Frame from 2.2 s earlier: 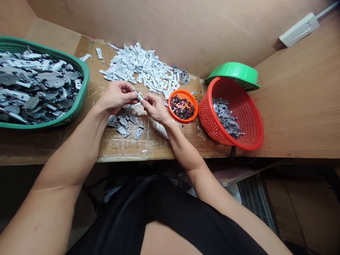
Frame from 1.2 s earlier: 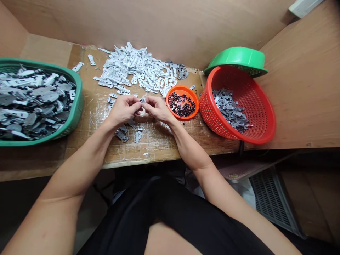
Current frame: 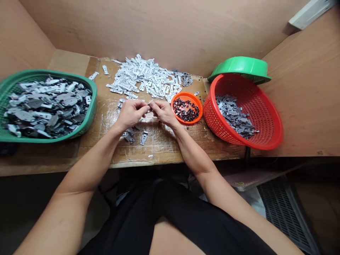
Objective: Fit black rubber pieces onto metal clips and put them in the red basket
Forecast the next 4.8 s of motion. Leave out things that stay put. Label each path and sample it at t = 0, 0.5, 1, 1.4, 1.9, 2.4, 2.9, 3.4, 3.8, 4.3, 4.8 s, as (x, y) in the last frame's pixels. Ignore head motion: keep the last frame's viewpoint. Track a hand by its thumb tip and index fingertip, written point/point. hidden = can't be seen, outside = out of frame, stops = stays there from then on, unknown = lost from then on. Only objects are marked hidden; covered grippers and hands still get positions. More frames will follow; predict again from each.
grey metal clip: hidden hidden hidden (143, 109) (144, 109) (140, 108) (140, 108) (147, 112) (146, 112) (131, 101) (130, 100)
left hand: (149, 106)/(144, 110) (124, 99)/(116, 103) unknown
right hand: (145, 97)/(155, 109) (165, 106)/(168, 111) (164, 118)/(162, 119) (145, 114)/(151, 114) (140, 110)/(149, 112) (158, 111)/(159, 113) (161, 110)/(159, 114) (135, 102)/(147, 108) (138, 103)/(147, 107) (150, 112)/(150, 112) (137, 102)/(137, 105)

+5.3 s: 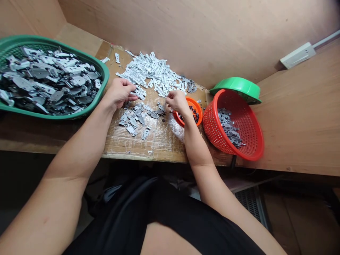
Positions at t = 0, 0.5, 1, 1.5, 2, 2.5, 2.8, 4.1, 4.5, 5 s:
grey metal clip: (140, 94) (140, 96) (144, 100) (143, 98) (143, 99) (146, 101) (152, 101) hidden hidden hidden
slotted silver metal plate: hidden (151, 97) (147, 97) (146, 100) (145, 101) (147, 101) (153, 101) hidden hidden hidden
left hand: (138, 92)/(132, 87) (141, 94)/(134, 89) (144, 95)/(137, 91) (144, 94)/(137, 91) (145, 97)/(136, 90) (153, 92)/(144, 99) (154, 106)/(148, 103) (118, 75)/(121, 69) (154, 104)/(150, 107) (137, 91)/(134, 90)
right hand: (165, 102)/(166, 103) (153, 97)/(158, 102) (145, 95)/(152, 101) (144, 97)/(151, 104) (141, 100)/(151, 106) (146, 102)/(152, 106) (151, 102)/(155, 102) (160, 112)/(158, 112) (152, 104)/(151, 110) (170, 114)/(168, 115)

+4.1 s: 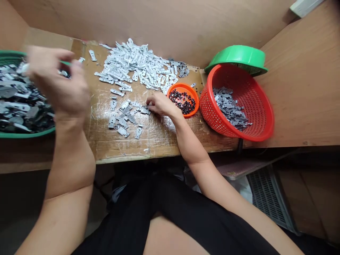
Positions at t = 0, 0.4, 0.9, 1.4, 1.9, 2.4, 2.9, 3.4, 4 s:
grey metal clip: hidden hidden hidden (136, 106) (136, 103) (135, 101) (133, 99) (133, 99) (128, 96)
left hand: (90, 75)/(92, 68) (141, 99)/(136, 104) (120, 89)/(113, 89) (135, 103)/(129, 100) (139, 100)/(131, 97) (138, 98)/(129, 95) (134, 96)/(125, 93) (135, 95)/(125, 93) (131, 92)/(120, 89)
right hand: (151, 107)/(149, 107) (140, 99)/(140, 106) (162, 107)/(160, 108) (150, 110)/(151, 110) (128, 103)/(143, 104) (126, 99)/(144, 103) (156, 111)/(154, 112) (152, 109)/(151, 108) (151, 111)/(151, 114)

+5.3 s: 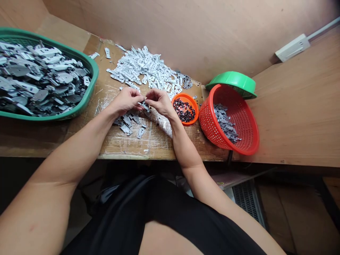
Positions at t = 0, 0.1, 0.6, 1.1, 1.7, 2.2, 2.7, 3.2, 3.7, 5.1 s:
grey metal clip: (145, 106) (145, 106) (144, 104) (135, 94) (135, 94) (137, 96) (141, 101) (140, 100) (140, 100) (135, 95)
slotted silver metal plate: hidden hidden hidden hidden hidden (147, 95) (142, 99) (140, 98) (141, 98) (135, 95)
left hand: (145, 101)/(142, 100) (145, 102)/(142, 100) (145, 101)/(140, 98) (133, 90)/(129, 88) (136, 92)/(127, 87) (137, 93)/(131, 90) (141, 97)/(136, 94) (141, 96)/(135, 93) (142, 98)/(136, 95) (137, 92)/(129, 90)
right hand: (140, 103)/(146, 99) (139, 103)/(146, 99) (145, 102)/(150, 102) (162, 103)/(163, 106) (164, 94)/(160, 95) (146, 97)/(153, 97) (138, 98)/(148, 100) (139, 100)/(145, 102) (139, 100)/(144, 102) (140, 106)/(144, 107)

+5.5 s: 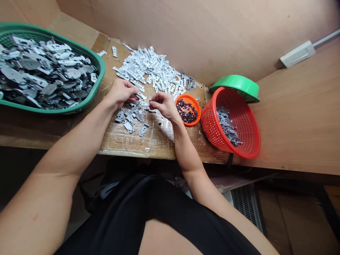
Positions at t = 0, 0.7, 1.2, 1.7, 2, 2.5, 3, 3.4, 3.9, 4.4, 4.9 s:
left hand: (142, 94)/(135, 89) (145, 93)/(137, 91) (145, 94)/(138, 91) (145, 95)/(139, 93) (146, 96)/(140, 94) (149, 98)/(142, 96) (148, 97)/(141, 92) (147, 95)/(139, 92) (149, 97)/(142, 92) stops
right hand: (143, 103)/(150, 103) (140, 95)/(149, 100) (145, 98)/(148, 99) (145, 98)/(150, 98) (146, 102)/(149, 100) (146, 102)/(150, 101) (147, 101)/(151, 101) (146, 99)/(151, 100) (144, 102)/(149, 101) (145, 99)/(149, 102) (139, 97)/(148, 106)

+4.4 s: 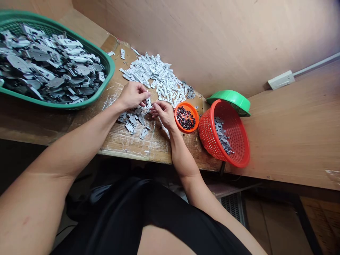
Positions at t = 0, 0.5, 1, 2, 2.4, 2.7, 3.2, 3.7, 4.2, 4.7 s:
grey metal clip: (149, 103) (149, 102) (150, 102) (155, 100) (156, 107) (155, 107) (156, 104) stops
slotted silver metal plate: (149, 103) (150, 102) (150, 103) (155, 101) (156, 108) (154, 108) (155, 105) stops
left hand: (151, 99)/(147, 96) (152, 99)/(148, 96) (153, 103)/(147, 101) (157, 105)/(152, 101) (161, 111)/(154, 108) (161, 111)/(156, 107) (158, 108)/(156, 105) (152, 107)/(153, 106) (161, 110)/(155, 112) (162, 109)/(152, 109)
right hand: (150, 103)/(152, 106) (145, 100)/(150, 110) (150, 104)/(149, 102) (154, 96)/(156, 102) (153, 104)/(158, 108) (150, 103)/(156, 107) (150, 104)/(156, 105) (150, 104)/(156, 104) (149, 103)/(155, 108) (153, 98)/(156, 107)

